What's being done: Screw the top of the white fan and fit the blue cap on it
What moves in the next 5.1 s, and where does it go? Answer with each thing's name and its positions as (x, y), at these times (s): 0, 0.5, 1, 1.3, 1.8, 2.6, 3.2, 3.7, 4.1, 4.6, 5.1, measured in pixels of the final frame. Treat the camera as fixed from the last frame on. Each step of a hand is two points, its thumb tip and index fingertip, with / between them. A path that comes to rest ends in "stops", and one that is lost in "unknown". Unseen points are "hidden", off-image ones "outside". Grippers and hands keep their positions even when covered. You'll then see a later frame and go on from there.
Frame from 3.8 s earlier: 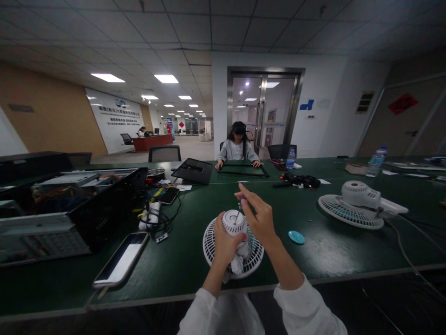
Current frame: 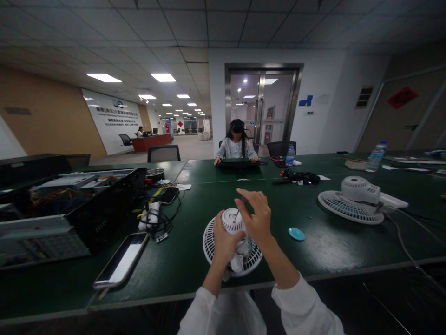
small screwdriver: (240, 207) (240, 206) (238, 205) (239, 207) (239, 206) (240, 206) (240, 208) (239, 206) (240, 206) (240, 206) (249, 207)
right hand: (238, 200)/(235, 191) (243, 199)/(235, 186) (242, 201)/(236, 183) (243, 200)/(236, 183) (242, 202)/(236, 184) (245, 201)/(237, 183) (241, 199)/(237, 187) (242, 199)/(237, 183) (241, 200)/(236, 183) (245, 199)/(238, 184) (249, 196)/(250, 199)

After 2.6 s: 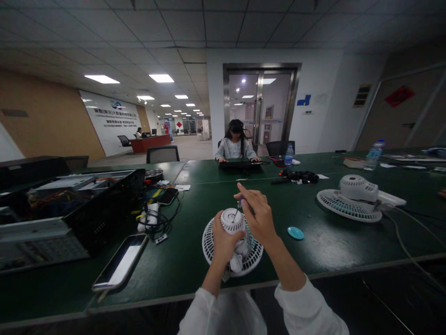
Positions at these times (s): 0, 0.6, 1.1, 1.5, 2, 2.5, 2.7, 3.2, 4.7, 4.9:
small screwdriver: (238, 206) (238, 208) (237, 206) (238, 206) (238, 206) (248, 207) (255, 205) (267, 207) hidden hidden
round blue cap: (295, 233) (295, 233) (295, 233) (295, 233) (295, 233) (295, 233) (295, 233) (295, 233) (225, 222) (225, 221)
right hand: (243, 201)/(236, 184) (239, 200)/(235, 187) (241, 199)/(235, 183) (239, 200)/(234, 184) (244, 199)/(237, 184) (248, 196)/(249, 199) (254, 195)/(256, 198) (268, 199)/(272, 204) (230, 217)/(223, 218) (228, 215)/(222, 217)

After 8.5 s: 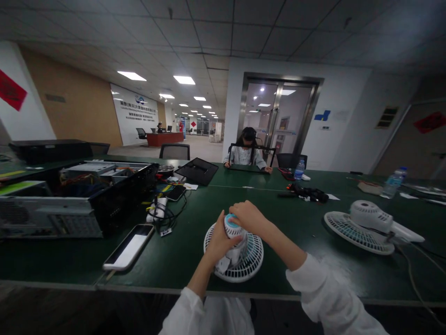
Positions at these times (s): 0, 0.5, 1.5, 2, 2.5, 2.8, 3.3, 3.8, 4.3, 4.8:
right hand: (229, 220)/(231, 216) (239, 223)/(231, 219) (240, 225)/(233, 218) (231, 217)/(237, 222) (239, 222)/(233, 218) (237, 227)/(229, 224) (236, 226)/(230, 223) (234, 226)/(231, 222) stops

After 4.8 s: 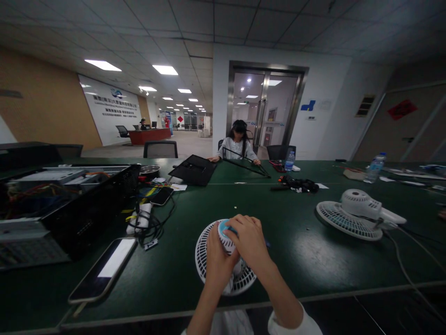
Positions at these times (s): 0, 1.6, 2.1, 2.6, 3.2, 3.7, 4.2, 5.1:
right hand: (226, 230)/(225, 228) (227, 222)/(223, 224) (226, 220)/(222, 223) (229, 214)/(228, 213) (234, 229)/(226, 226) (229, 236)/(225, 229) (225, 232)/(227, 228) (226, 224)/(226, 224)

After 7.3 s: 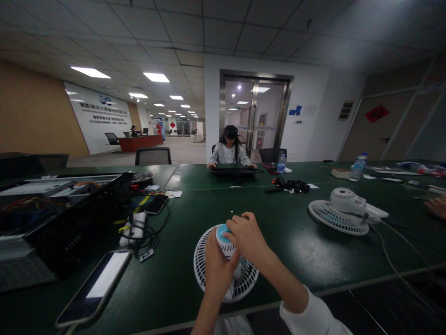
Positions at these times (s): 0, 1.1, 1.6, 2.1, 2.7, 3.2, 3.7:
round blue cap: (224, 234) hidden hidden (221, 234) (226, 235) (223, 234) (230, 226)
left hand: (234, 247)/(217, 229) (231, 243)/(227, 237) (231, 243)/(224, 232) (235, 248)/(219, 229) (234, 247)/(217, 230) (234, 248)/(219, 230) (230, 244)/(223, 230)
right hand: (224, 232)/(225, 230) (223, 227)/(222, 221) (224, 221)/(222, 217) (224, 223)/(224, 222) (225, 235)/(224, 231) (224, 229)/(225, 229) (223, 233)/(218, 230)

